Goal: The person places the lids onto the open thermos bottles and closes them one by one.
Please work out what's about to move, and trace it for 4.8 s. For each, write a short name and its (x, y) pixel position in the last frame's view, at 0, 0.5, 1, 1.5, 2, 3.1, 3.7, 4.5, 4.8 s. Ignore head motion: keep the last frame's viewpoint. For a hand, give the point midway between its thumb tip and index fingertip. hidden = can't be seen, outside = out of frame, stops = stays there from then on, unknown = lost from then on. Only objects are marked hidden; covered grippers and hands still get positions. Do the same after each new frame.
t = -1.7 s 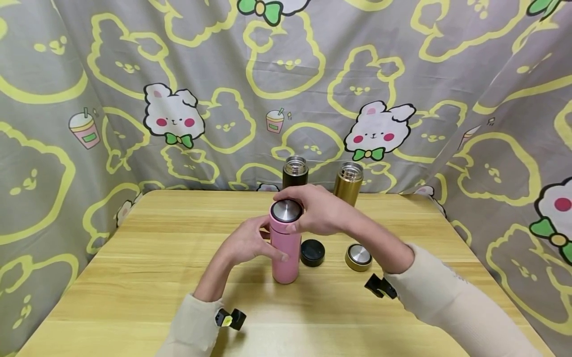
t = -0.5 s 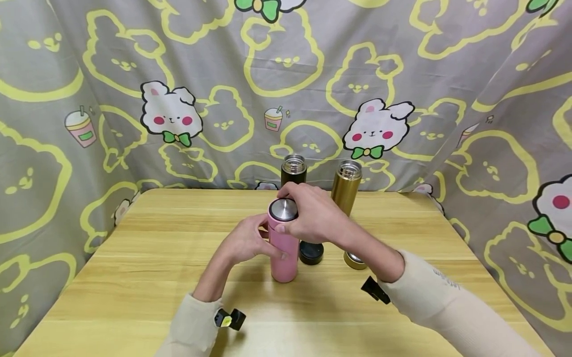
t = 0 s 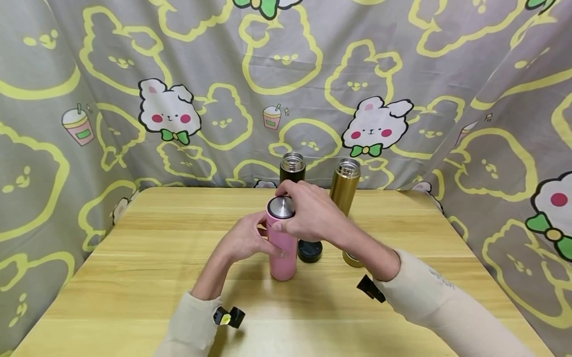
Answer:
pink thermos bottle: (282, 253) (283, 253) (285, 252) (286, 244) (264, 209) (176, 192) (162, 201) stops
pink lid with steel top: (282, 211) (282, 212) (285, 210) (286, 202) (262, 166) (160, 152) (144, 165) stops
left hand: (286, 239) (286, 239) (288, 238) (287, 230) (263, 200) (170, 180) (154, 192) (155, 197) (153, 212)
right hand: (275, 212) (275, 213) (278, 210) (287, 199) (309, 195) (333, 212) (335, 217) (327, 219) (318, 219)

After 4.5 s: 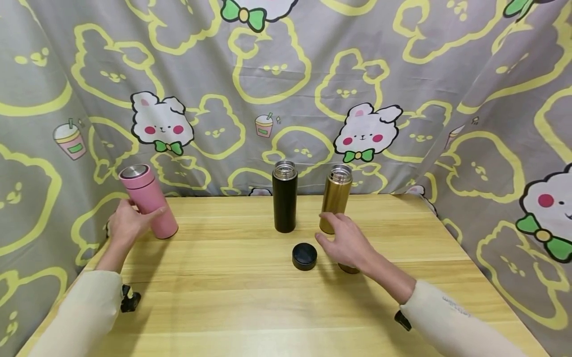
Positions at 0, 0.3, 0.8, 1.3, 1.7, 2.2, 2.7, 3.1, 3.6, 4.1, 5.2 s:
black lid: (304, 256) (304, 256) (304, 256) (304, 256) (303, 255) (303, 255) (304, 253) (311, 239) (332, 233) (341, 232) (337, 233)
left hand: (147, 208) (146, 222) (165, 237) (227, 227) (262, 230) (274, 240) (271, 239) (264, 232) (253, 214) (260, 199) (285, 192)
right hand: (319, 225) (310, 225) (302, 230) (298, 243) (298, 254) (298, 256) (300, 253) (309, 238) (331, 233) (340, 232) (336, 234)

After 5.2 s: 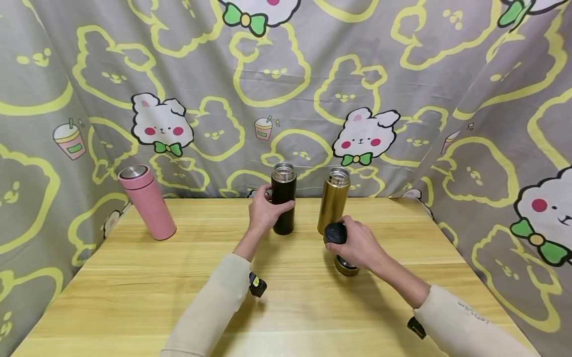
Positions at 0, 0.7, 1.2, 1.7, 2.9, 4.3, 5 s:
black thermos bottle: (283, 201) (284, 211) (288, 227) (290, 242) (291, 245) stops
black lid: (335, 235) (332, 228) (333, 221) (335, 223) (335, 217) (304, 191) (295, 203)
left hand: (284, 194) (285, 203) (290, 221) (293, 236) (294, 242) stops
right hand: (334, 236) (331, 229) (330, 220) (333, 223) (332, 217) (297, 192) (287, 204)

